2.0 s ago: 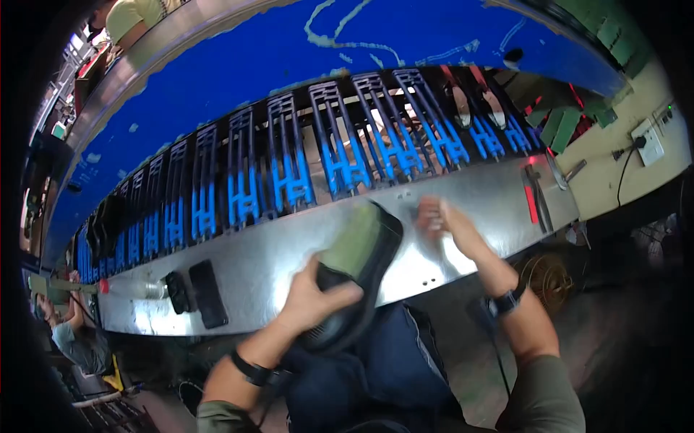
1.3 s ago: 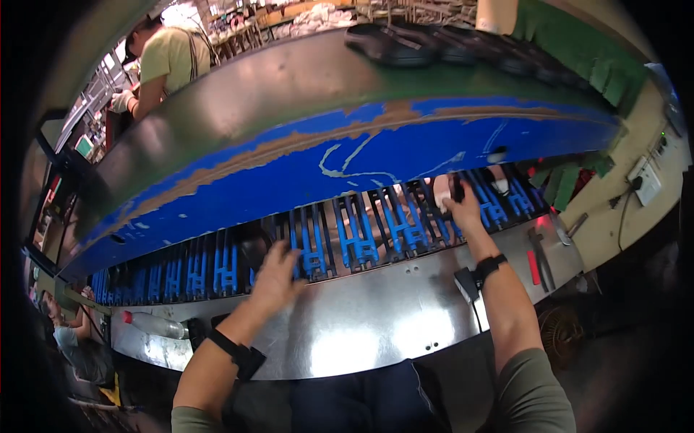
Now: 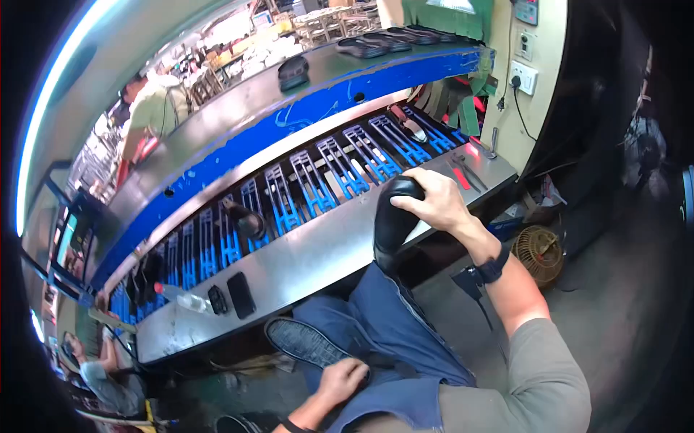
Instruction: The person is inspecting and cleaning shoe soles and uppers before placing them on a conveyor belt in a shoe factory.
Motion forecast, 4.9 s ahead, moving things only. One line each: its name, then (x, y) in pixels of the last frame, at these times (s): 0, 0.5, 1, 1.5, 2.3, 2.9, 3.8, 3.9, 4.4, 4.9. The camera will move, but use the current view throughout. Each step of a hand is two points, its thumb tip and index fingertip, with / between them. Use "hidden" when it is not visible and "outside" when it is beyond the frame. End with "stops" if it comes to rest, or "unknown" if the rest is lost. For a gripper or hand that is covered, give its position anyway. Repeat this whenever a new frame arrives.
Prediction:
black shoe upper on green last: (395, 219) (380, 338) (357, 354) (348, 365) (354, 353) (364, 351) (370, 330) (368, 330) (345, 328) (277, 367)
black rubber sole: (307, 344) (317, 354) (312, 355) (323, 350) (332, 343) (342, 347) (370, 319) (370, 317) (364, 317) (309, 342)
left hand: (364, 371)/(361, 368) (271, 331)/(280, 309) (261, 328)/(298, 315) (296, 349)/(340, 326) (309, 345)/(351, 321) (351, 367)/(343, 326) (378, 342)/(347, 301) (371, 340)/(349, 300) (367, 347)/(329, 304) (265, 353)/(286, 328)
right hand: (399, 204)/(405, 184) (415, 316)/(392, 318) (409, 336)/(384, 341) (390, 355)/(362, 354) (391, 343)/(366, 349) (396, 343)/(368, 349) (409, 305)/(370, 317) (412, 304)/(368, 322) (399, 299)/(361, 308) (335, 353)/(331, 330)

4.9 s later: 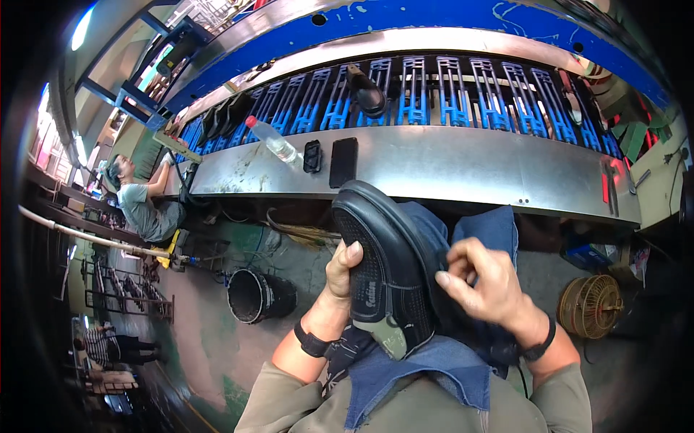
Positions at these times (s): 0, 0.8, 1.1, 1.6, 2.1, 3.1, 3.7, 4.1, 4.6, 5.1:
black shoe upper on green last: (380, 276) (404, 298) (402, 299) (422, 271) (447, 266) (463, 164) (477, 182) (477, 263) (456, 267) (474, 264)
black rubber sole: (414, 254) (446, 285) (426, 282) (453, 253) (449, 260) (465, 231) (471, 267) (469, 299) (463, 232) (484, 229)
left hand: (357, 245)/(391, 223) (413, 267)/(390, 205) (403, 252)/(389, 212) (405, 212)/(431, 215) (431, 197)/(450, 201) (464, 236)/(459, 225) (463, 288)/(463, 244) (465, 273)/(483, 242) (462, 268)/(435, 199) (480, 255)/(473, 211)
right hand: (437, 282)/(446, 253) (438, 265)/(422, 230) (418, 302)/(425, 241) (453, 325)/(426, 304) (470, 192)/(458, 199) (471, 241)/(479, 221) (482, 269)/(466, 240) (491, 273)/(466, 266) (468, 264)/(495, 208) (487, 246)/(496, 204)

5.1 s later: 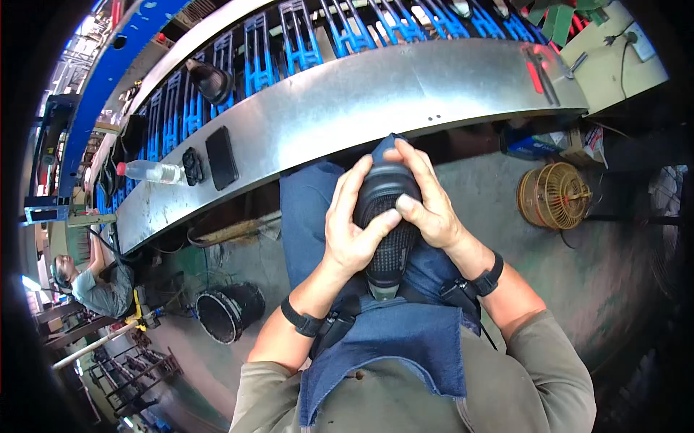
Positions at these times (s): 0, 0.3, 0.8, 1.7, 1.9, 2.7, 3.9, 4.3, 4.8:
black shoe upper on green last: (388, 233) (386, 220) (338, 215) (249, 94) (236, 87) hidden (219, 72) stops
black rubber sole: (388, 181) (381, 161) (354, 182) (262, 87) (245, 77) hidden hidden hidden hidden
black shoe upper on green last: outside outside outside outside (447, 14) (450, 87) (437, 247) (393, 300) (387, 370)
black rubber sole: hidden hidden hidden outside outside outside (320, 264) (330, 270) (339, 271)
left hand: (396, 215)/(367, 161) (390, 186)/(359, 149) (290, 189)/(332, 175) (257, 60)/(240, 62) (252, 83)/(227, 74) outside (216, 241)/(272, 225) (253, 261)/(318, 235) (274, 308)/(344, 259)
right hand: (397, 206)/(396, 143) (391, 170)/(386, 136) (418, 235)/(414, 189) (450, 18)/(466, 5) (444, 21)/outside (478, 133)/(491, 109) (482, 208)/(422, 229) (448, 258)/(389, 253) (443, 317)/(380, 296)

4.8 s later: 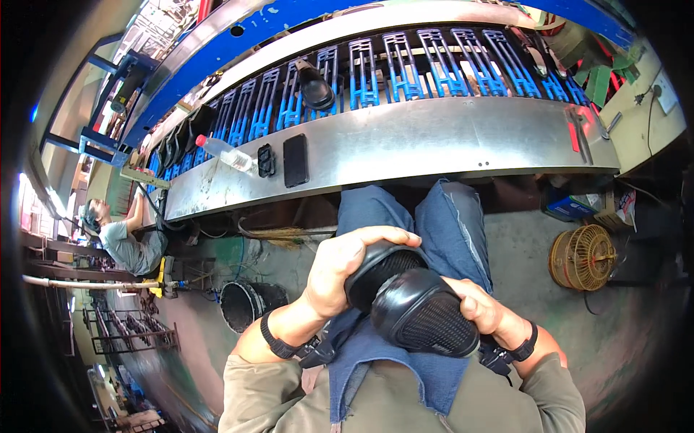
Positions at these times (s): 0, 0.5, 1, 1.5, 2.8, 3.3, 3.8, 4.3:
black shoe upper on green last: (425, 314) (476, 316) (468, 316) (479, 304) (580, 269) (562, 274) (402, 247) (377, 290)
black rubber sole: (384, 271) (400, 283) (399, 288) (409, 303) (452, 257) (451, 267) (397, 210) (408, 253)
left hand: (352, 251)/(403, 240) (392, 274)/(435, 258) (396, 281)/(438, 266) (413, 340)/(435, 269) (453, 281)/(473, 219) (471, 315)/(483, 230) (349, 217)/(386, 198) (362, 260)/(353, 193)
right hand: (468, 304)/(417, 292) (473, 312)/(426, 293) (469, 311)/(425, 297) (472, 311)/(433, 302) (503, 269)/(466, 258) (489, 276)/(461, 260) (395, 298)/(414, 228) (399, 263)/(384, 211)

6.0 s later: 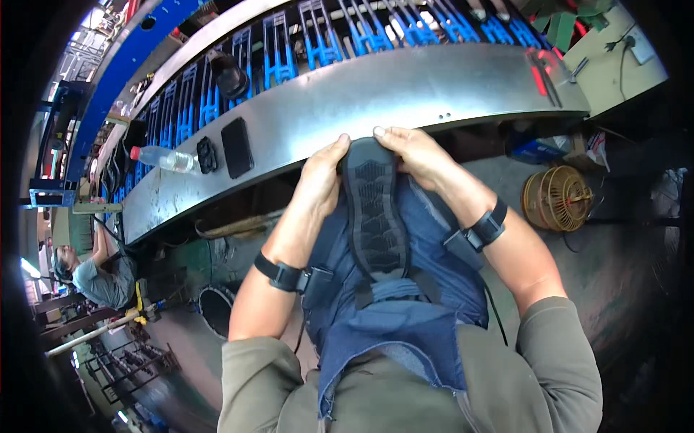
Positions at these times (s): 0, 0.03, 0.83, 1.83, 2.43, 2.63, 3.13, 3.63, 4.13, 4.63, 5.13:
black shoe upper on green last: (374, 211) (373, 215) (364, 131) (370, 205) (357, 259) (360, 249) (345, 217) (420, 191) (298, 97) (248, 67) (241, 69)
black rubber sole: (375, 211) (375, 213) (379, 177) (354, 255) (327, 234) (327, 224) (338, 185) (327, 143) (318, 113) (260, 74) hidden
left hand: (339, 144)/(356, 149) (343, 146)/(357, 151) (370, 189)/(364, 176) (327, 236)/(342, 177) (349, 269)/(297, 193) (355, 246)/(303, 187) (271, 187)/(303, 172) (399, 236)/(386, 185) (293, 85)/(293, 90) (258, 78)/(234, 76) (324, 104)/(314, 84)
right hand: (378, 134)/(369, 153) (376, 139)/(368, 156) (380, 187)/(390, 165) (379, 256)/(341, 234) (329, 270)/(317, 183) (331, 250)/(320, 184) (406, 232)/(402, 195) (460, 156)/(436, 160) (404, 192)/(403, 175) (429, 193)/(430, 188) (500, 76)/(504, 72)

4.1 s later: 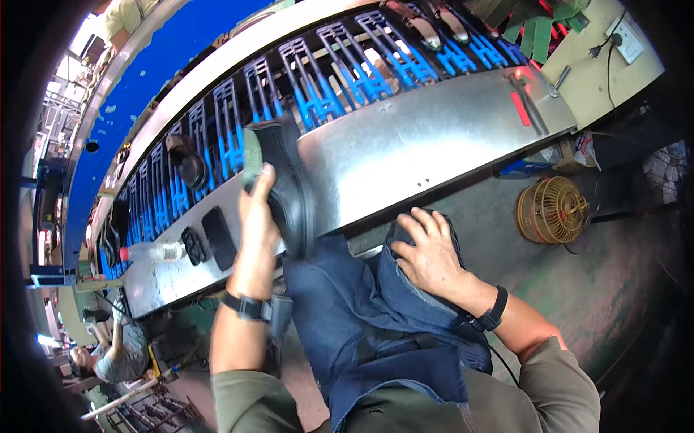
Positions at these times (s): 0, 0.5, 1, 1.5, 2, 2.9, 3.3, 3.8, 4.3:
black shoe upper on green last: (276, 186) (219, 136) (211, 144) stops
black rubber sole: (301, 195) (232, 140) hidden hidden hidden hidden hidden hidden hidden
black shoe upper on green last: (418, 27) (418, 27) (418, 27) (402, 54) (470, 123) (447, 375) (441, 331) (413, 386) (404, 421)
black rubber sole: hidden hidden hidden outside outside (329, 288) (347, 283) (368, 289) (373, 301)
left hand: (268, 170)/(269, 169) (232, 146)/(206, 145) (305, 174)/(291, 153) (310, 176)/(295, 155) outside (353, 338)/(345, 332) (271, 301)/(276, 272) (266, 314)/(321, 307) (323, 404)/(382, 353)
right hand: (403, 265)/(400, 248) (428, 262)/(428, 256) (485, 110)/(489, 103) (409, 51)/(421, 47) (501, 154)/(487, 151) (437, 282)/(435, 264) (471, 290)/(439, 292) (464, 328)/(419, 319) (448, 377)/(394, 346)

